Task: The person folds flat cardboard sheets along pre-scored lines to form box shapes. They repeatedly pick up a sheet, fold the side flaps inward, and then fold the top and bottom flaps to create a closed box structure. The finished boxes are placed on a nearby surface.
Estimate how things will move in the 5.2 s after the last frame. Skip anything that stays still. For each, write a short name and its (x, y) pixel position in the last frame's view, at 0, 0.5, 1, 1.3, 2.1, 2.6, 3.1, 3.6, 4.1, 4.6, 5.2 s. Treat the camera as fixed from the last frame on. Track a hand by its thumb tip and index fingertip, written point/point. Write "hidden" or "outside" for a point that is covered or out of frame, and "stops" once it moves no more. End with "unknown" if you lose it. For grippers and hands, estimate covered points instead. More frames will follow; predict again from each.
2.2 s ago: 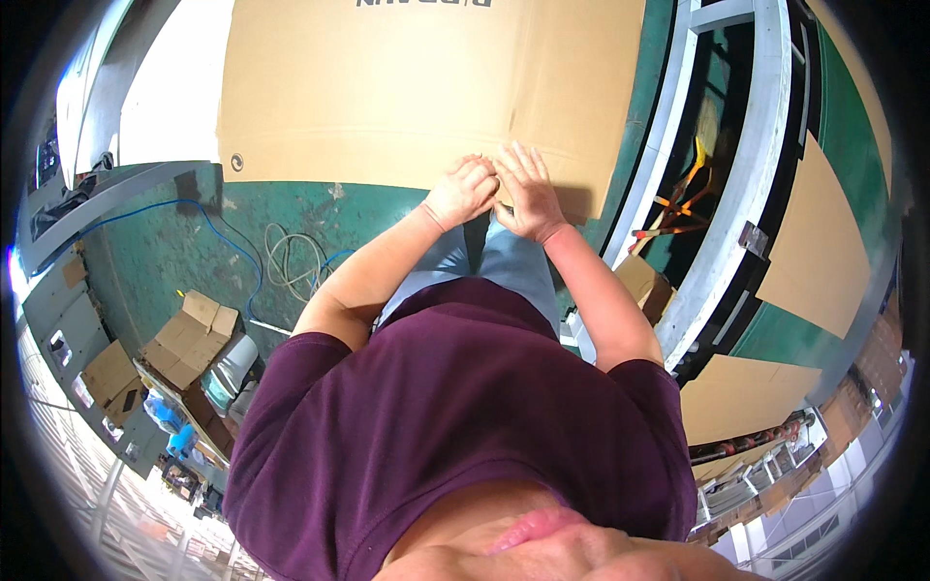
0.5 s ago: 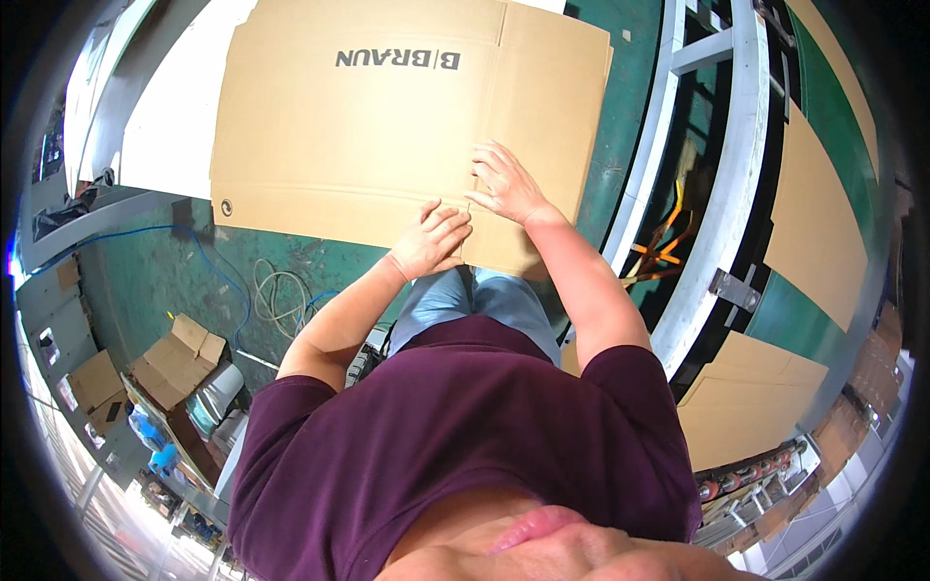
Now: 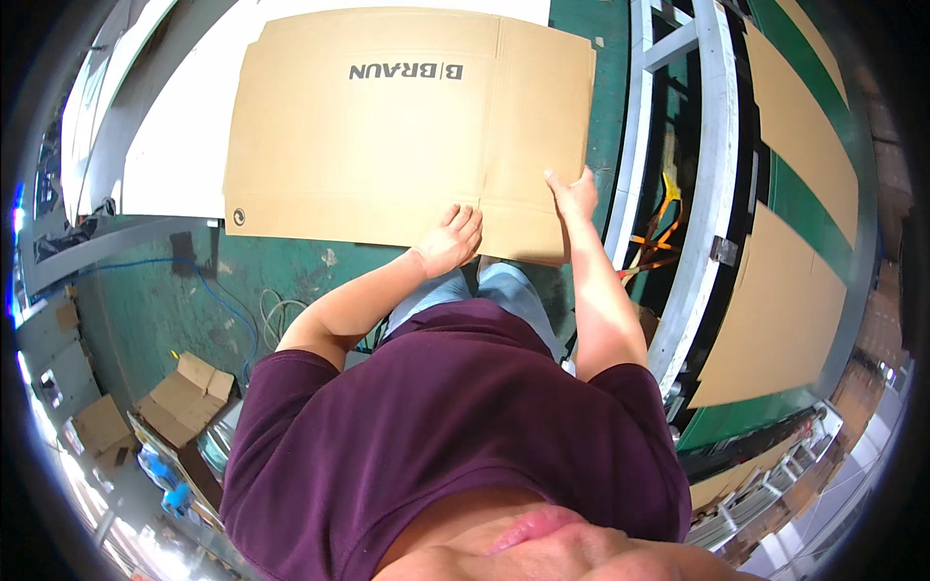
B|BRAUN cardboard sheet: (410, 134) (426, 130) (419, 116) (415, 116) (405, 124) (278, 126) hidden hidden hidden hidden hidden
B|BRAUN cardboard sheet: (770, 308) (770, 308) (844, 215) (884, 220) (817, 120) (834, 224) (469, 174) (485, 145) (551, 180) (445, 237) (427, 167)
left hand: (473, 247)/(478, 221) (463, 247)/(468, 233) (429, 245)/(432, 226) (431, 244)/(429, 225) (434, 248)/(428, 227) (456, 249)/(457, 226) (453, 264)/(463, 246) (418, 278)/(417, 273) (498, 259)/(507, 245) (485, 255)/(489, 239) (482, 257)/(487, 236)
right hand: (545, 173)/(578, 165) (579, 230)/(597, 220) (744, 238)/(753, 224) (821, 232)/(828, 221) (743, 141)/(742, 134) (611, 199)/(606, 174) (420, 235)/(413, 227) (423, 241)/(413, 262) (664, 218)/(680, 214) (595, 175)/(600, 166) (500, 177)/(504, 156)

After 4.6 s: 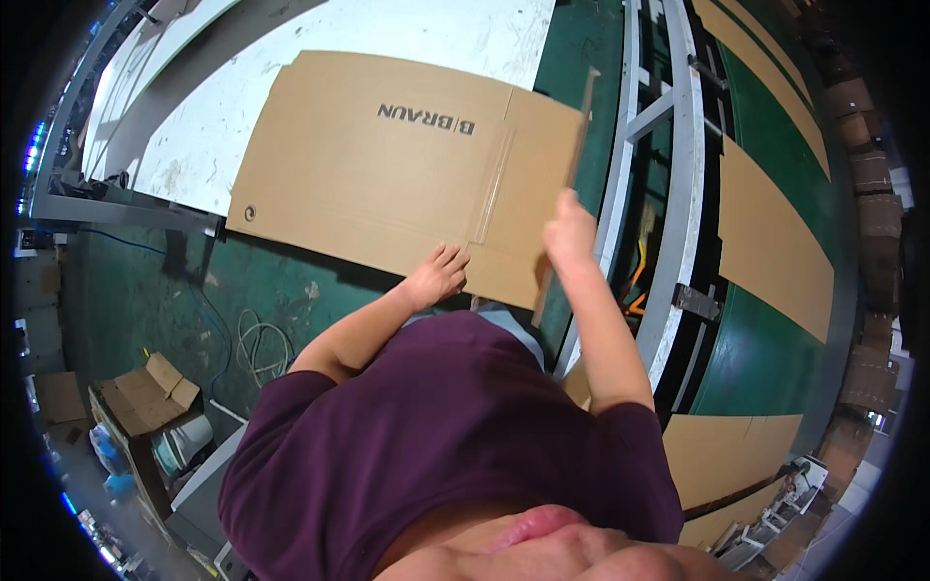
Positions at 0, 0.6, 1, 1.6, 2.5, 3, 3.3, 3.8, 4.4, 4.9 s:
B|BRAUN cardboard sheet: (407, 174) (408, 173) (422, 182) (429, 176) (424, 175) (420, 180) (425, 177) (416, 177) (414, 180) (424, 166)
B|BRAUN cardboard sheet: hidden hidden hidden hidden hidden hidden hidden (727, 429) (727, 429) (761, 374)
left hand: (456, 289)/(461, 273) (453, 289)/(459, 270) (432, 208)/(417, 174) (435, 206)/(418, 175) (440, 208)/(423, 177) (476, 228)/(477, 178) (473, 232)/(490, 179) (473, 234)/(482, 188) (456, 279)/(467, 262) (431, 283)/(445, 259)
right hand: (558, 214)/(562, 207) (477, 220)/(483, 202) (455, 288)/(454, 279) (466, 241)/(471, 232) (477, 191)/(481, 184) (544, 209)/(572, 197) (562, 200)/(566, 197) (547, 215)/(564, 205) (532, 268)/(557, 261) (668, 418)/(685, 422)

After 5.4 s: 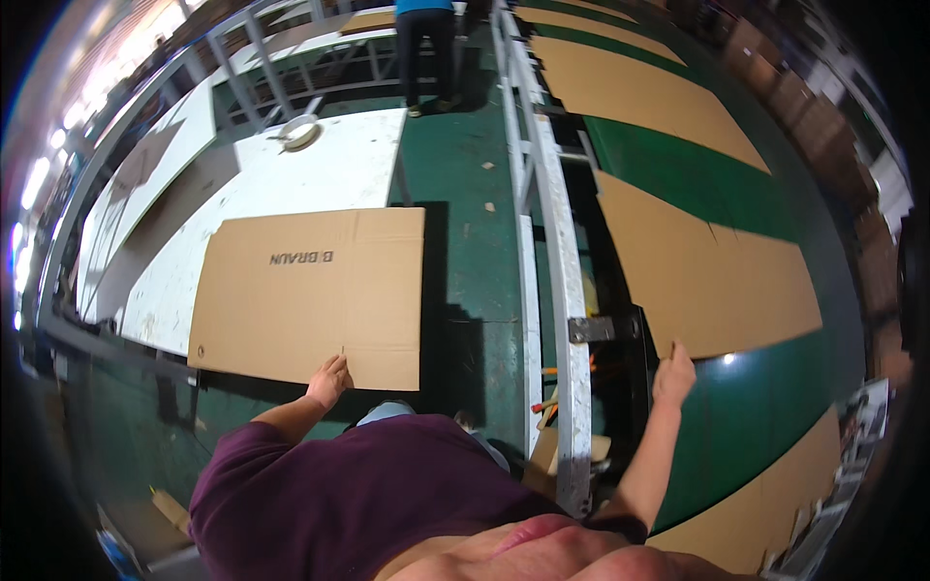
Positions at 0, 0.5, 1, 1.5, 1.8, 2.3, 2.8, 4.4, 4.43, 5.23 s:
B|BRAUN cardboard sheet: (312, 298) (309, 300) (305, 307) (219, 299) hidden hidden hidden hidden hidden hidden
B|BRAUN cardboard sheet: (709, 279) (613, 304) (563, 249) (300, 311) (287, 312) (322, 311) (342, 316) (319, 308) (319, 305) (289, 315)
left hand: (342, 382)/(346, 368) (351, 381)/(354, 367) (358, 378)/(359, 370) (383, 376)/(384, 358) (376, 396)/(377, 378) (311, 422)/(310, 424) (354, 393)/(357, 384) (352, 391)/(344, 346) stops
right hand: (671, 360)/(677, 342) (761, 336)/(760, 329) (654, 289)/(652, 281) (325, 370)/(327, 353) (310, 381)/(306, 372) (325, 400)/(327, 417) (517, 322)/(529, 306) (343, 356)/(346, 347) (342, 344)/(346, 336) (323, 329)/(326, 326)

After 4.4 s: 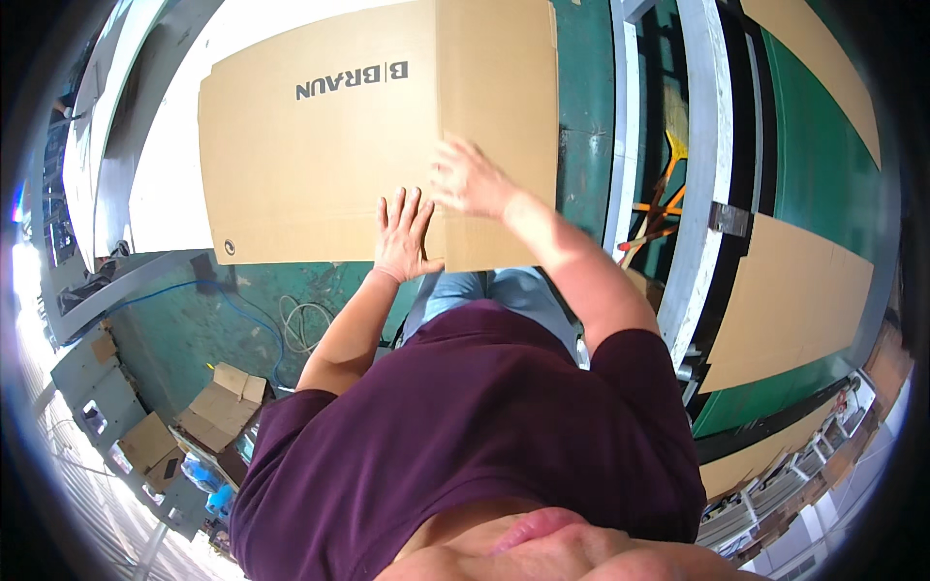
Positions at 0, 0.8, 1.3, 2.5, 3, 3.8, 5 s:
B|BRAUN cardboard sheet: (381, 142) (341, 169) (373, 143) (363, 155) (365, 147) (367, 144) (371, 129)
B|BRAUN cardboard sheet: hidden hidden hidden hidden hidden (713, 505) (855, 343)
left hand: (448, 259)/(429, 199) (457, 262)/(442, 202) (481, 255)/(482, 243) (459, 260)/(459, 242) (451, 258)/(449, 236) (450, 249)/(454, 220) (419, 237)/(423, 210)
right hand: (436, 207)/(440, 194) (426, 218)/(435, 217) (522, 185)/(549, 167) (508, 270)/(525, 251) (478, 240)/(459, 217) (481, 248)/(465, 224) (846, 482)/(842, 480)

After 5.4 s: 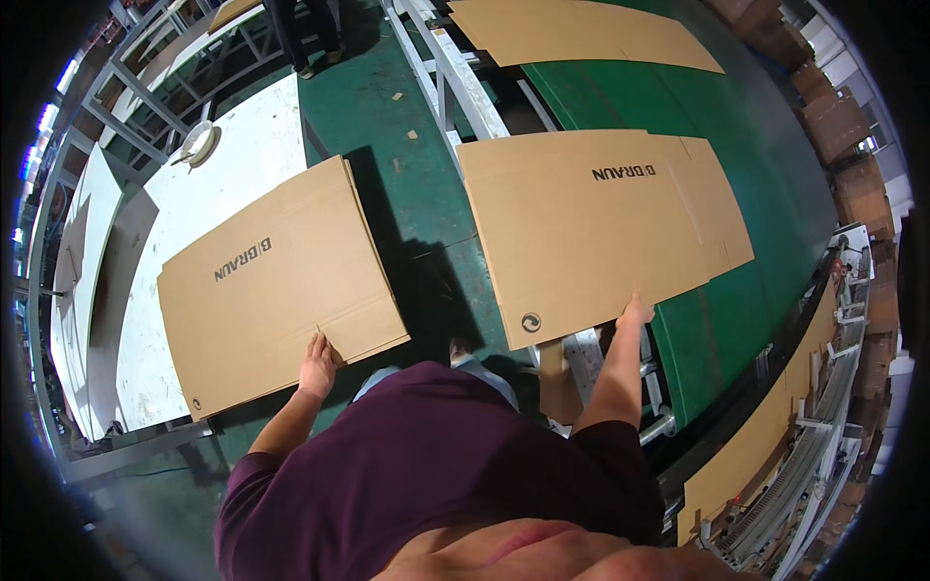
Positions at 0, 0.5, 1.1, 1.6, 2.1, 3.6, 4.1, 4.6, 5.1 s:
B|BRAUN cardboard sheet: (276, 293) (259, 313) hidden hidden hidden hidden hidden hidden hidden
B|BRAUN cardboard sheet: (603, 232) (456, 199) (295, 298) (291, 305) (301, 303) (293, 305) stops
left hand: (329, 362)/(325, 341) (342, 360)/(338, 337) (374, 385)/(369, 362) (326, 389)/(319, 380) (362, 361)/(357, 346) (361, 367)/(332, 325) (369, 373)/(339, 336) unknown
right hand: (641, 286)/(648, 290) (461, 274)/(468, 254) (287, 382)/(287, 387) (349, 385)/(359, 395) (491, 227)/(499, 210) (361, 362)/(359, 355) (311, 264)/(321, 256) (326, 296)/(329, 289) (337, 305)/(337, 299)

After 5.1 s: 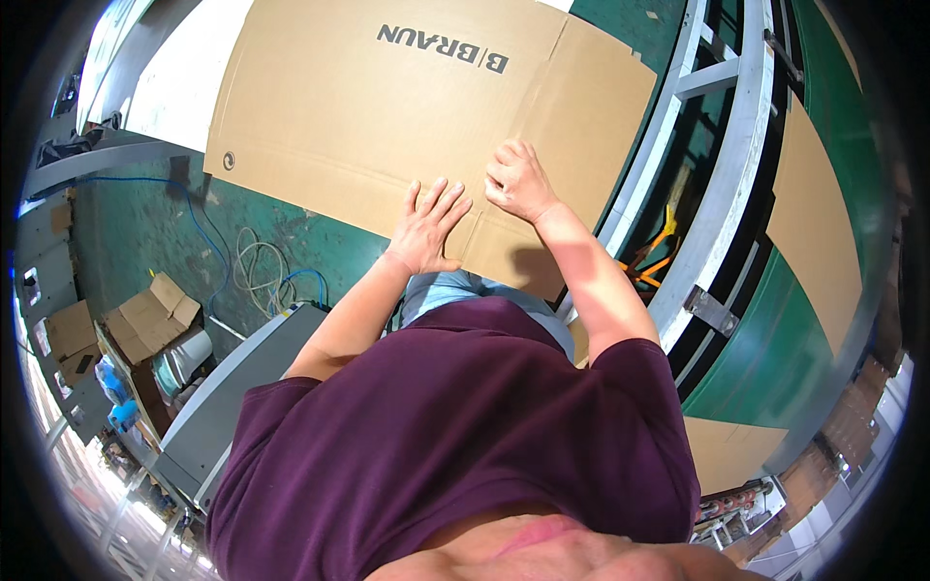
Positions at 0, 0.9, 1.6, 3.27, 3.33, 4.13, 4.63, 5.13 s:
B|BRAUN cardboard sheet: (421, 123) (428, 126) (419, 115) (497, 112) (509, 97) (478, 97) (396, 136) hidden
B|BRAUN cardboard sheet: hidden hidden (676, 511) (788, 453) (773, 528) (725, 301) (753, 242) (463, 140)
left hand: (456, 264)/(469, 199) (480, 220)/(516, 153) (479, 231)/(505, 173) (473, 202)/(483, 191) (482, 206)/(494, 195) (450, 194)/(456, 187) (444, 249)/(462, 223) (450, 279)/(464, 260)
right hand: (489, 181)/(497, 177) (599, 187)/(608, 185) (580, 193)/(597, 188) (739, 470)/(752, 481) (766, 511)/(766, 530) (723, 357)/(720, 353) (689, 278)/(694, 266) (364, 230)/(357, 223)

